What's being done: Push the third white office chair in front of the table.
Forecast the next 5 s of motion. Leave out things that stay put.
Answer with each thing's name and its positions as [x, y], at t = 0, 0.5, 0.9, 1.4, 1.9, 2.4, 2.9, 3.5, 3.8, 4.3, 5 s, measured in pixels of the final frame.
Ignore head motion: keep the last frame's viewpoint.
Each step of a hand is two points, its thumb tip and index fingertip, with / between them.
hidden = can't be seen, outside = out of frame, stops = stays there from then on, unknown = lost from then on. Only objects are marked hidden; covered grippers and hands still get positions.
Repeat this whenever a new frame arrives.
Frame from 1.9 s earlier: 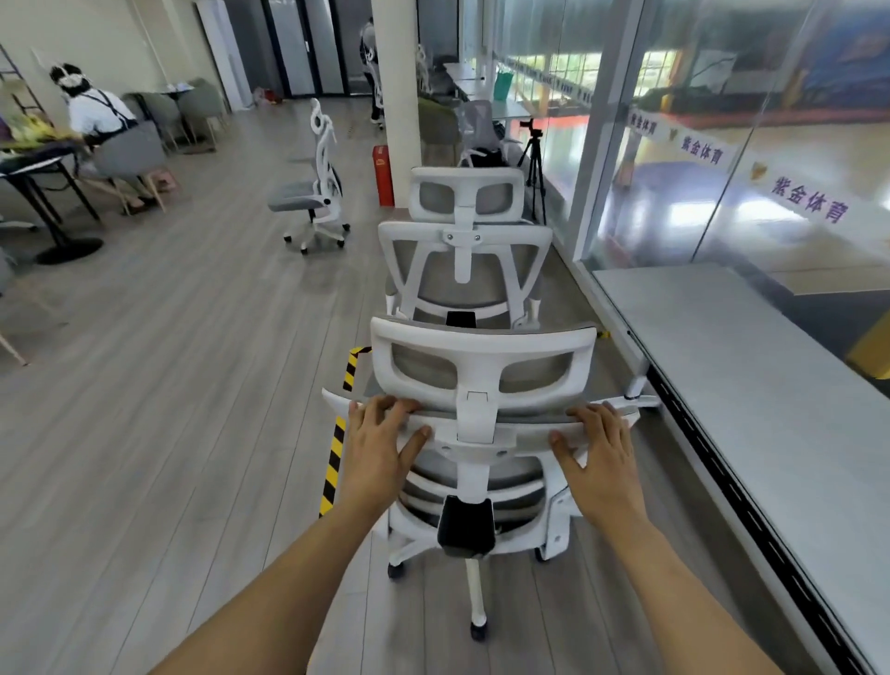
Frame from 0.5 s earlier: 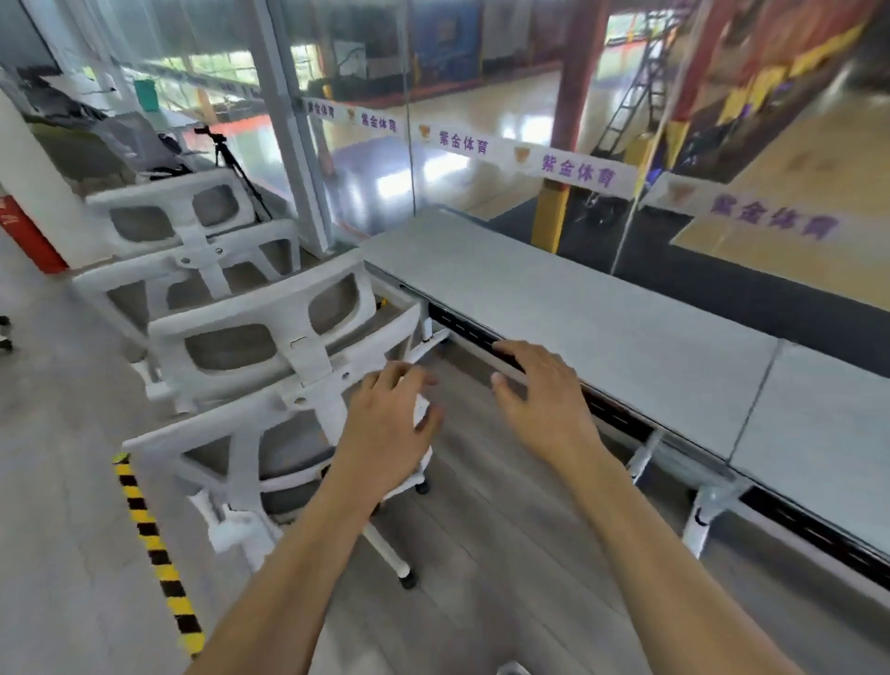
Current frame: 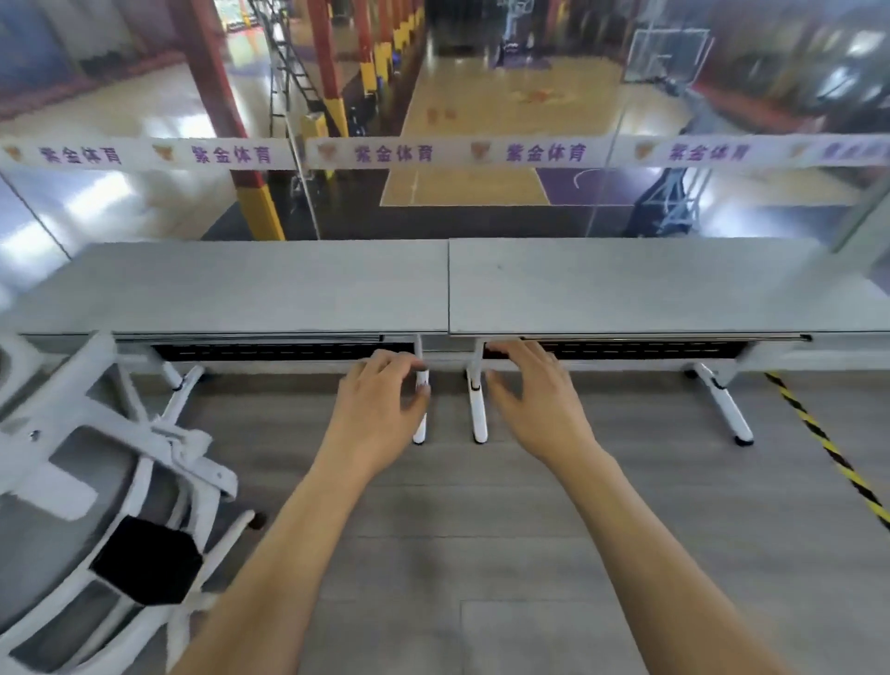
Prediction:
left hand: [433, 385]/[433, 366] outside outside outside outside outside outside outside outside unknown
right hand: [503, 376]/[499, 349] outside outside outside outside outside outside unknown

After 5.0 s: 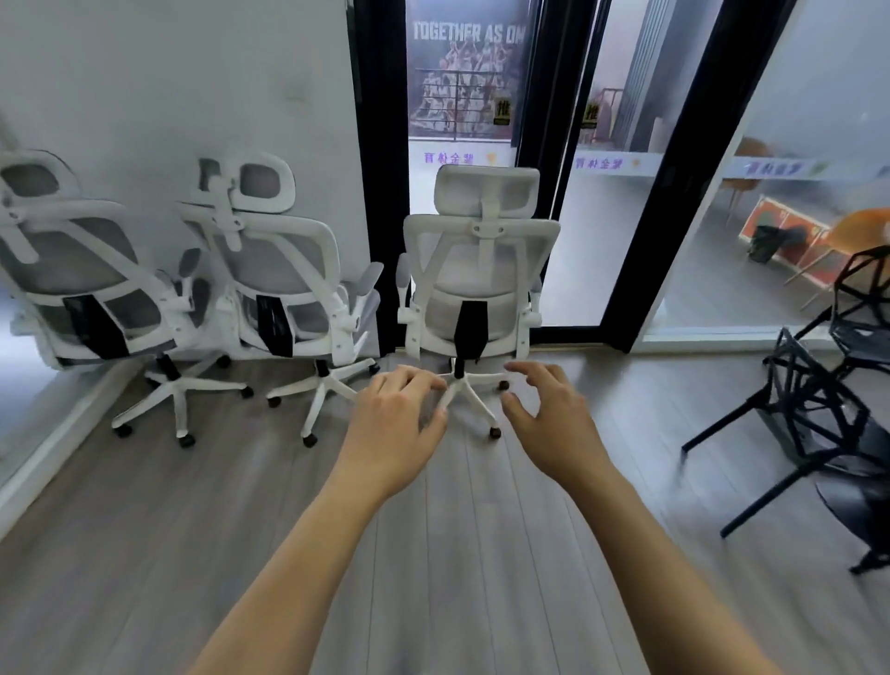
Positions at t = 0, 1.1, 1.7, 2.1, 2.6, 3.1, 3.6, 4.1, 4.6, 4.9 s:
white office chair: [476, 292] [478, 291] [485, 313] [516, 350] [579, 457] outside outside hidden hidden hidden
left hand: [444, 393]/[447, 376] [458, 215]/[445, 214] [446, 237]/[440, 229] [470, 256]/[470, 247] [540, 334]/[552, 320] [661, 539]/[691, 517] outside unknown
right hand: [505, 383]/[503, 357] [511, 219]/[522, 225] [499, 237]/[519, 247] [513, 273]/[538, 288] [577, 384]/[614, 421] outside unknown

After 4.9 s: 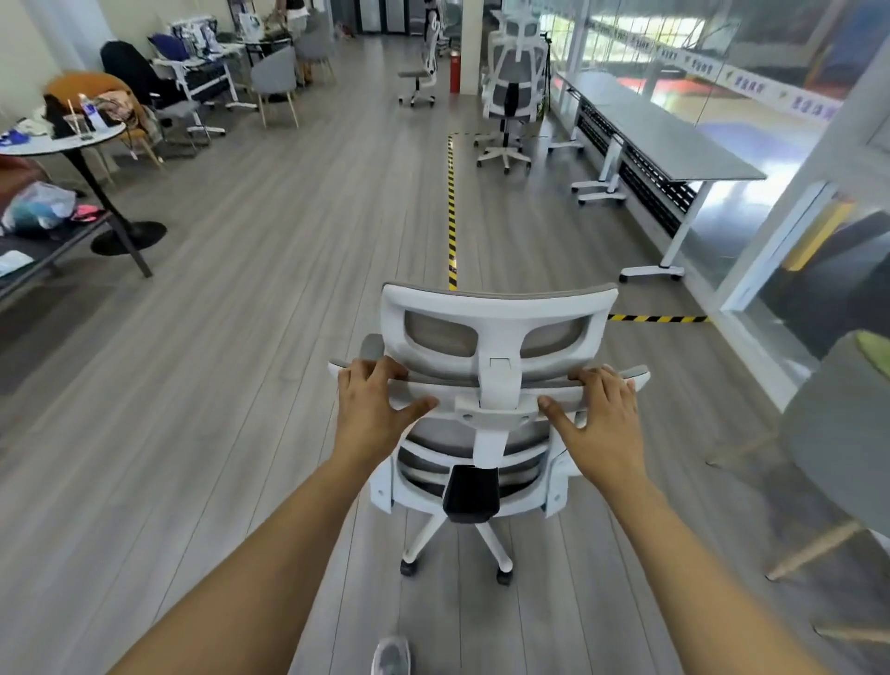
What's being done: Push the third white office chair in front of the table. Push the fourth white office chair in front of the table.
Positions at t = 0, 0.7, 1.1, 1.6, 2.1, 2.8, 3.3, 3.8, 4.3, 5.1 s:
white office chair: [484, 431] [466, 221] [469, 165] [475, 116] [502, 94] [532, 69] [542, 62] [549, 60] [550, 54] [540, 40]
left hand: [436, 399]/[406, 372] [441, 202]/[428, 190] [448, 152]/[440, 144] [461, 112]/[456, 107] [490, 88]/[484, 86] [523, 68]/[516, 66] [534, 58]/[527, 57] [535, 56]/[532, 49] [543, 52]/[541, 47] [561, 55]/[567, 56]
right hand: [548, 399]/[572, 380] [503, 207]/[520, 204] [495, 152]/[509, 154] [496, 114]/[510, 115] [520, 91]/[532, 91] [550, 68]/[558, 68] [557, 59]/[564, 59] [561, 54]/[566, 53] [562, 54]/[565, 51] [573, 59]/[579, 59]

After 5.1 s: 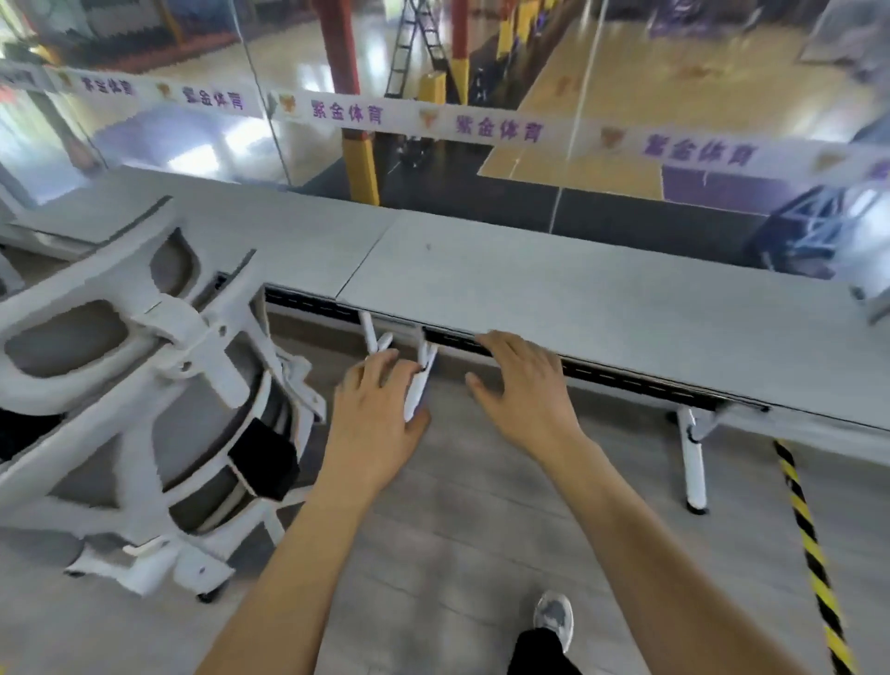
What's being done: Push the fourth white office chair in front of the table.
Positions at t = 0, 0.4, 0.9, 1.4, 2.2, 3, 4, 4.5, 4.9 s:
left hand: [430, 408]/[425, 378] [855, 490]/[854, 445] outside unknown
right hand: [484, 377]/[490, 353] outside outside unknown

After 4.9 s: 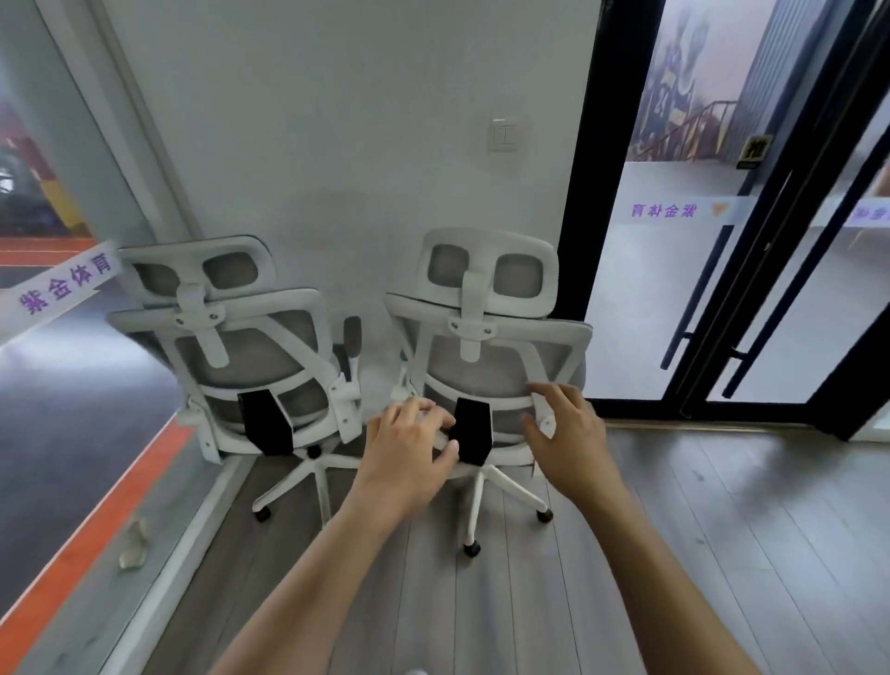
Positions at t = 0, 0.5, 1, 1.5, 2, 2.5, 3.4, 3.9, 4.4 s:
white office chair: [476, 383] [479, 377] [490, 398] [524, 445] [639, 623] outside hidden hidden hidden
left hand: [454, 434]/[452, 415] [456, 308]/[451, 288] [445, 312]/[414, 274] [461, 343]/[452, 290] [567, 458]/[606, 382] outside unknown
right hand: [524, 414]/[526, 386] [518, 305]/[537, 296] [524, 324]/[549, 328] [535, 395]/[577, 400] [637, 630]/outside unknown

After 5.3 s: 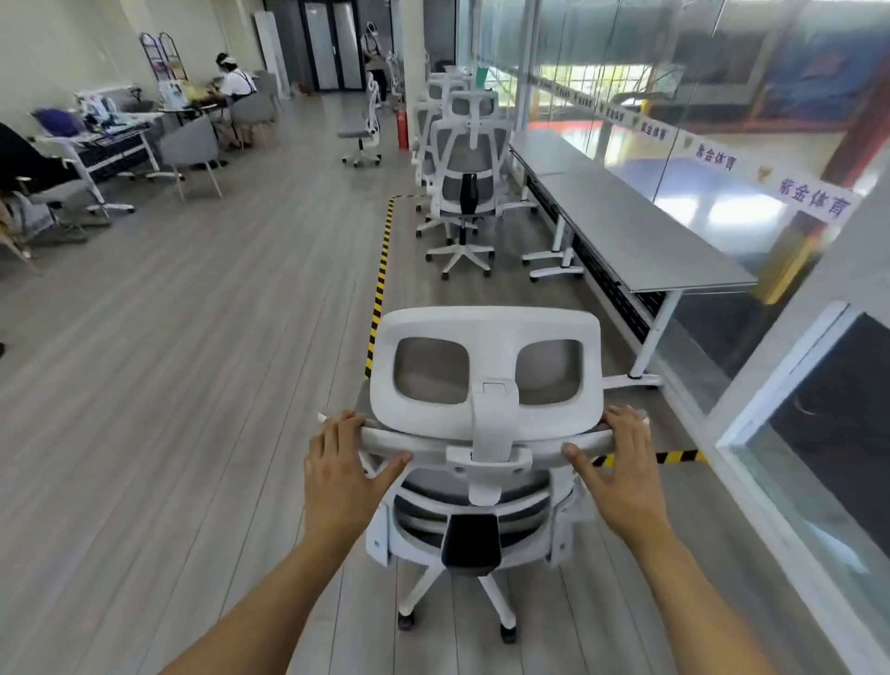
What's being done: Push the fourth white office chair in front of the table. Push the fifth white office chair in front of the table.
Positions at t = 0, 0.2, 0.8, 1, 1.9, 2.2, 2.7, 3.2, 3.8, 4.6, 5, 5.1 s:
white office chair: [483, 473] [483, 358] [466, 215] [472, 194] [465, 148] [457, 143] [451, 124] [454, 125] [454, 125] hidden hidden hidden
left hand: [412, 448]/[371, 418] [426, 352]/[394, 331] [438, 217]/[422, 205] [447, 196]/[432, 187] [445, 150]/[430, 146] [435, 151]/[425, 142] [455, 142]/[455, 135] [495, 139]/[498, 133] [565, 168]/[579, 159] [744, 355]/[794, 358] outside outside
right hand: [568, 441]/[597, 406] [547, 342]/[565, 327] [509, 220]/[525, 214] [510, 198]/[525, 192] [490, 148]/[503, 147] [483, 146]/[496, 144] [490, 144]/[497, 137] [522, 139]/[534, 130] [577, 174]/[593, 166] [726, 375]/[763, 386] outside unknown

